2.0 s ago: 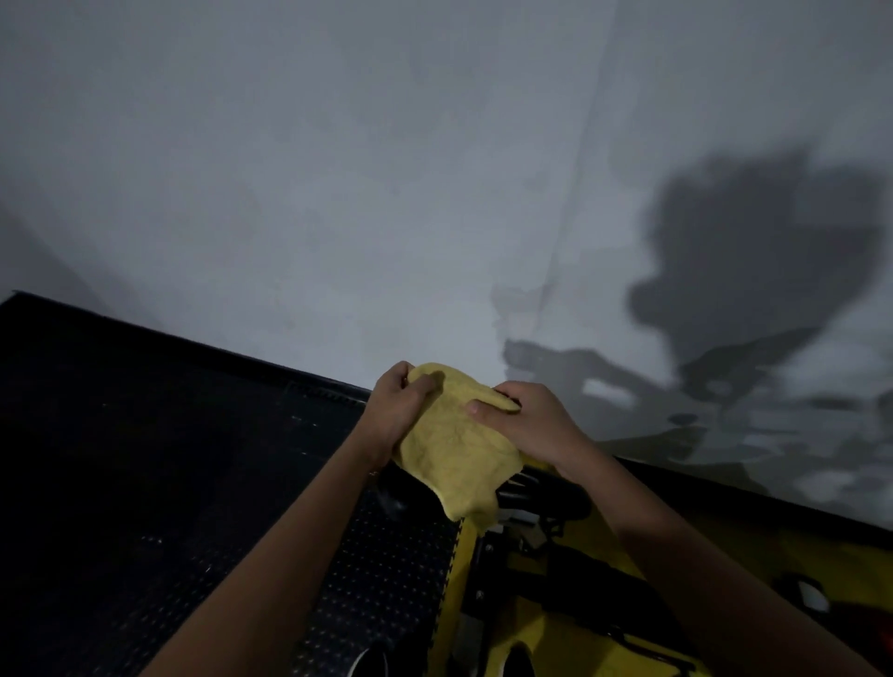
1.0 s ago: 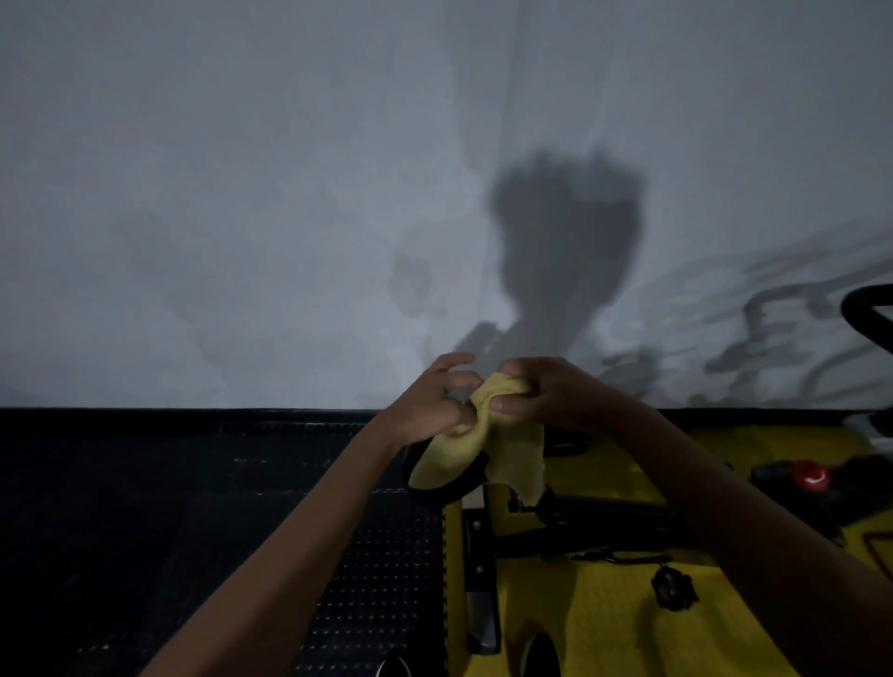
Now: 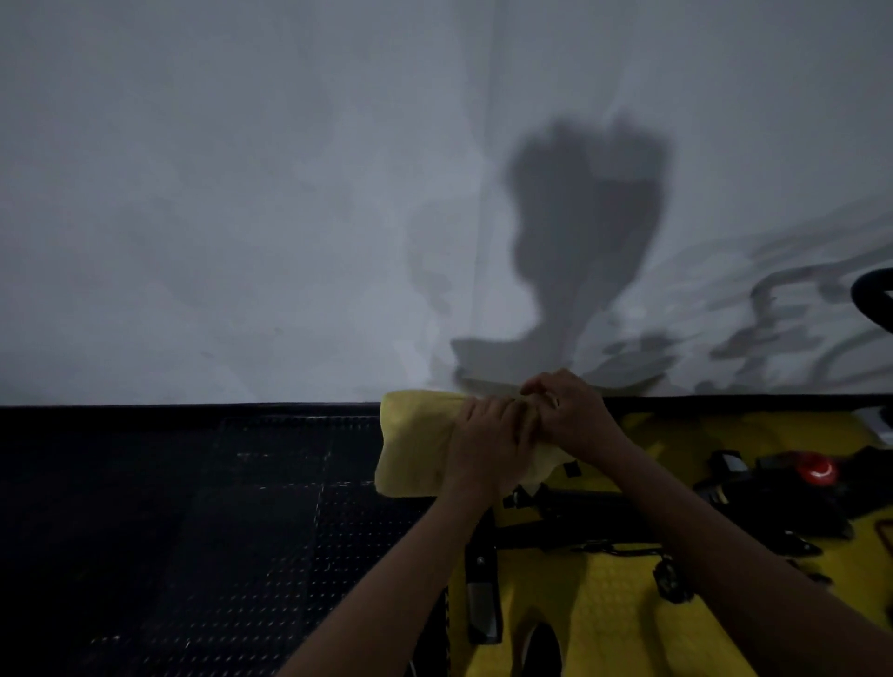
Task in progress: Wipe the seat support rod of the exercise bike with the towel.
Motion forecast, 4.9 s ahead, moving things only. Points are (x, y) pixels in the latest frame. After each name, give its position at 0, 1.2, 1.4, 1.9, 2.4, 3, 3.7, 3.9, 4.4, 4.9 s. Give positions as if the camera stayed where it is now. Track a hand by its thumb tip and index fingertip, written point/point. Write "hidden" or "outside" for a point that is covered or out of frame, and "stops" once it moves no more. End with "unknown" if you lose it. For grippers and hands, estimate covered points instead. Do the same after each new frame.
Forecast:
yellow towel: (449, 444) (441, 433) (462, 438) (456, 438) (453, 429) (441, 430) (425, 438) (452, 439) (448, 443) (440, 439)
left hand: (532, 417)/(526, 414) (498, 413)/(490, 428) (480, 417)/(477, 422) (481, 414)/(456, 398) (437, 419)/(433, 421) (437, 396)/(430, 410) (457, 405)/(449, 408) (452, 421)/(442, 397) (438, 428)/(428, 396) (466, 423)/(450, 399)
right hand: (534, 399)/(525, 396) (540, 414)/(531, 413) (557, 413)/(543, 411) (543, 410)/(533, 408) (540, 419)/(537, 437) (541, 403)/(533, 424) (537, 408)/(538, 423) (535, 408)/(535, 419) (536, 405)/(539, 425) (535, 402)/(540, 428)

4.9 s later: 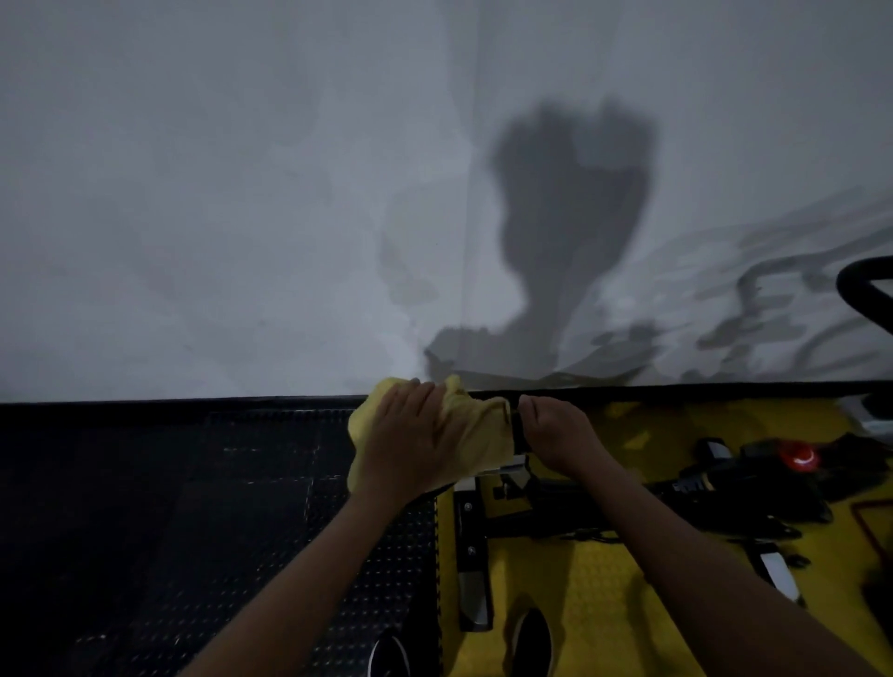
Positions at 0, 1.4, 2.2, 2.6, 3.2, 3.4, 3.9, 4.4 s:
yellow towel: (430, 433) (401, 430) (440, 405) (455, 414) (428, 419) (412, 426) (430, 437) (410, 437)
left hand: (456, 416)/(440, 392) (442, 388)/(434, 409) (428, 377)/(416, 397) (435, 388)/(427, 398) (443, 400)/(432, 410) (463, 410)/(456, 410) (450, 422)/(439, 396) (445, 406)/(427, 399)

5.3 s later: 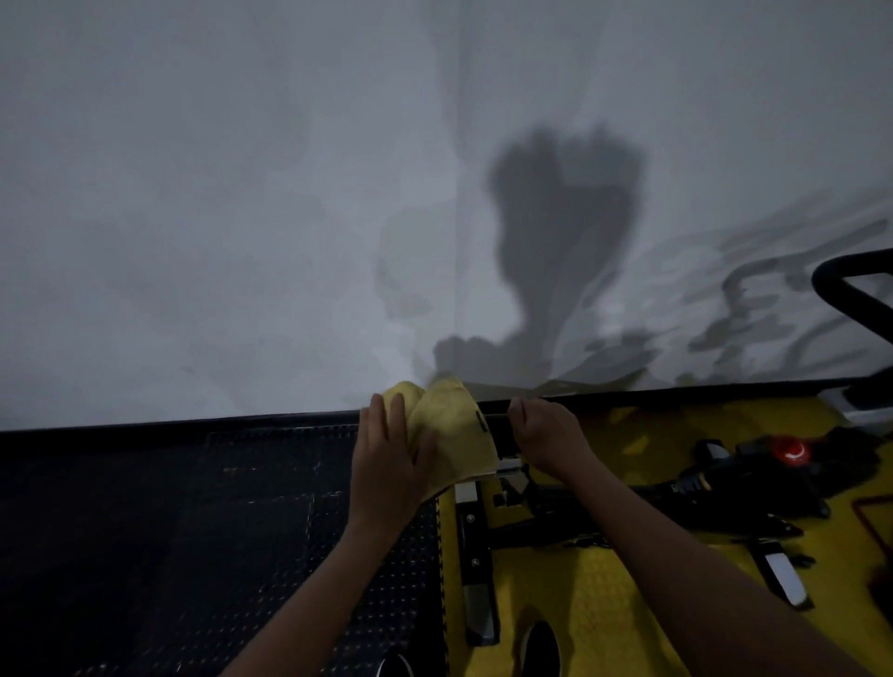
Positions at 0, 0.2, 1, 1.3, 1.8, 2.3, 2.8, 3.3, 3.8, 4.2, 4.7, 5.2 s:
yellow towel: (438, 437) (433, 422) (432, 435) (445, 452) (439, 454) (419, 443) (418, 455) (408, 458) (411, 465) (419, 454) (417, 453) (461, 462)
left hand: (430, 430)/(399, 403) (433, 399)/(410, 393) (448, 418)/(426, 395) (448, 414)/(426, 406) (435, 444)/(426, 404) (464, 457)/(447, 411) (480, 444)/(455, 410) (471, 412)/(458, 428) (430, 398)/(416, 407) (451, 426)/(445, 410) (478, 428)/(480, 420) (536, 434)/(534, 432)
right hand: (514, 398)/(524, 425) (514, 398)/(525, 426) (515, 400)/(525, 429) (514, 403)/(524, 430) (514, 400)/(523, 424) (514, 401)/(523, 429) (514, 401)/(526, 430) (517, 406)/(520, 425) (515, 402)/(525, 429) (512, 400)/(519, 427) (513, 403)/(521, 430) (533, 382)/(520, 383)

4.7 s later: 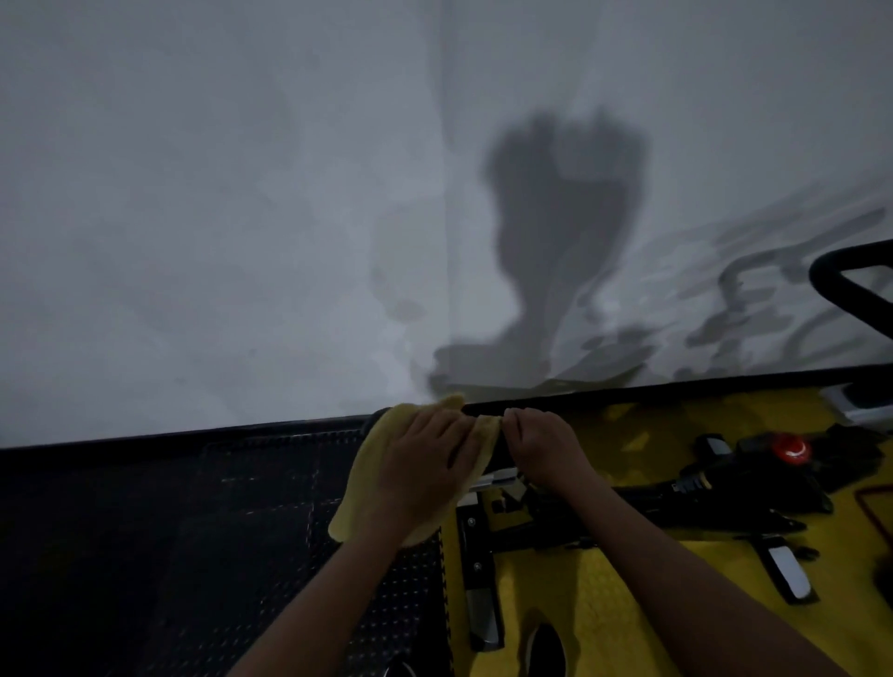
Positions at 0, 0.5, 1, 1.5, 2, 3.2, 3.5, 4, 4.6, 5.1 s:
yellow towel: (409, 468) (455, 475) (466, 469) (493, 463) (500, 456) (494, 467) (484, 455) (456, 467) (457, 469) (440, 469)
left hand: (471, 440)/(473, 431) (531, 444)/(529, 442) (414, 412)/(416, 419) (405, 405)/(405, 406) (395, 423)/(400, 423) (383, 403)/(395, 413) stops
right hand: (507, 412)/(516, 439) (526, 391)/(513, 390) (470, 425)/(482, 416) (496, 408)/(506, 414) (500, 404)/(520, 430) (469, 402)/(488, 436) (456, 445)/(459, 429) (434, 441)/(439, 419) (447, 434)/(454, 433) (428, 429)/(434, 420)

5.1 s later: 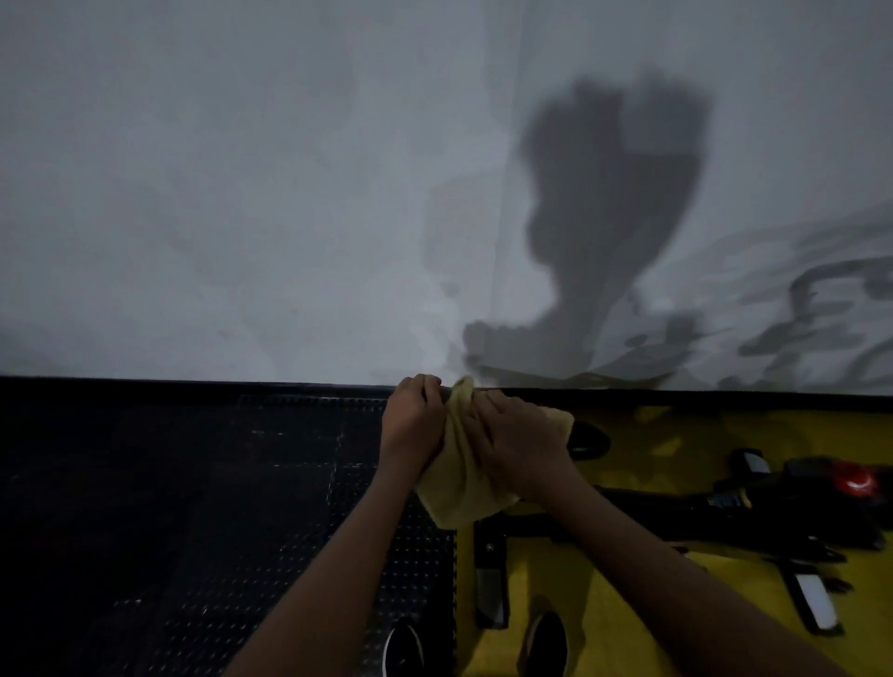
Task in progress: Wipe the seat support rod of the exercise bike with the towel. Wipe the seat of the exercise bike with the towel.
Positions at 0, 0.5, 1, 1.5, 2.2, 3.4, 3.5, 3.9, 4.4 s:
yellow towel: (479, 455) (477, 457) (497, 463) (504, 470) (531, 462) (539, 443) (524, 451) (548, 454) (526, 462)
left hand: (428, 380)/(440, 392) (427, 380)/(440, 393) (412, 392)/(425, 409) (385, 439)/(419, 462) (388, 445)/(423, 462) (387, 430)/(422, 454) (388, 426)/(414, 447) (387, 430)/(415, 456) (385, 431)/(413, 455)
right hand: (470, 413)/(475, 404) (460, 406)/(474, 406) (478, 406)/(478, 393) (490, 447)/(470, 394) (514, 449)/(494, 406) (532, 462)/(491, 409) (492, 443)/(465, 391) (525, 437)/(504, 426) (507, 448)/(475, 395)

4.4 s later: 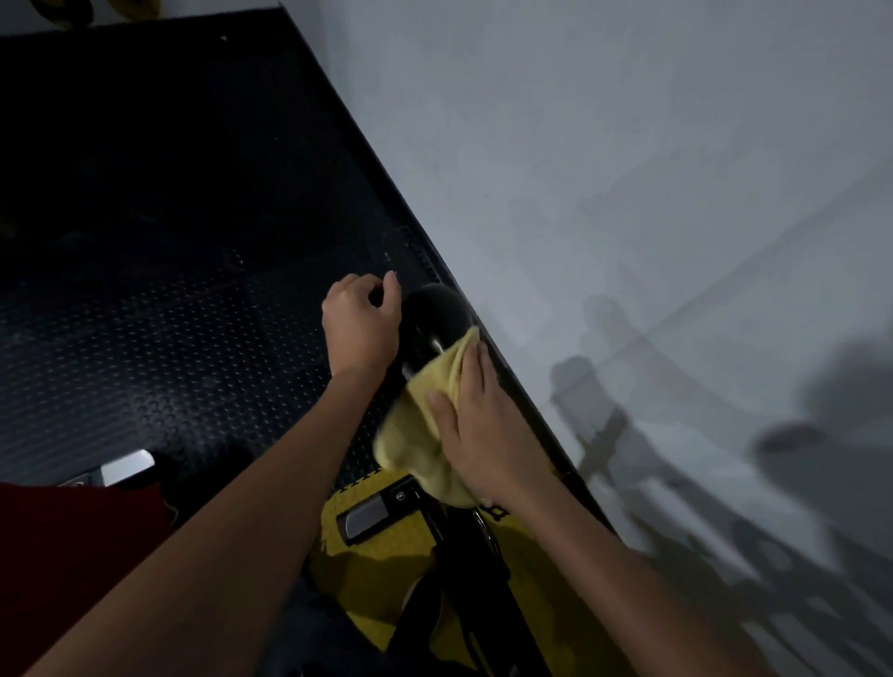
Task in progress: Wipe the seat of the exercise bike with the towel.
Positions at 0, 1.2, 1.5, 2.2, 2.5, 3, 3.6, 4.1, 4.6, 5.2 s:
yellow towel: (433, 420) (460, 423) (418, 358) (418, 354) (451, 395) (419, 376) (412, 354) (433, 374) (470, 433) (441, 419)
right hand: (432, 388)/(470, 334) (444, 396)/(476, 350) (437, 292)/(465, 279) (427, 291)/(443, 271) (427, 387)/(459, 327) (424, 330)/(445, 287) (421, 287)/(435, 265) (425, 328)/(455, 287) (444, 421)/(474, 361) (442, 377)/(470, 328)

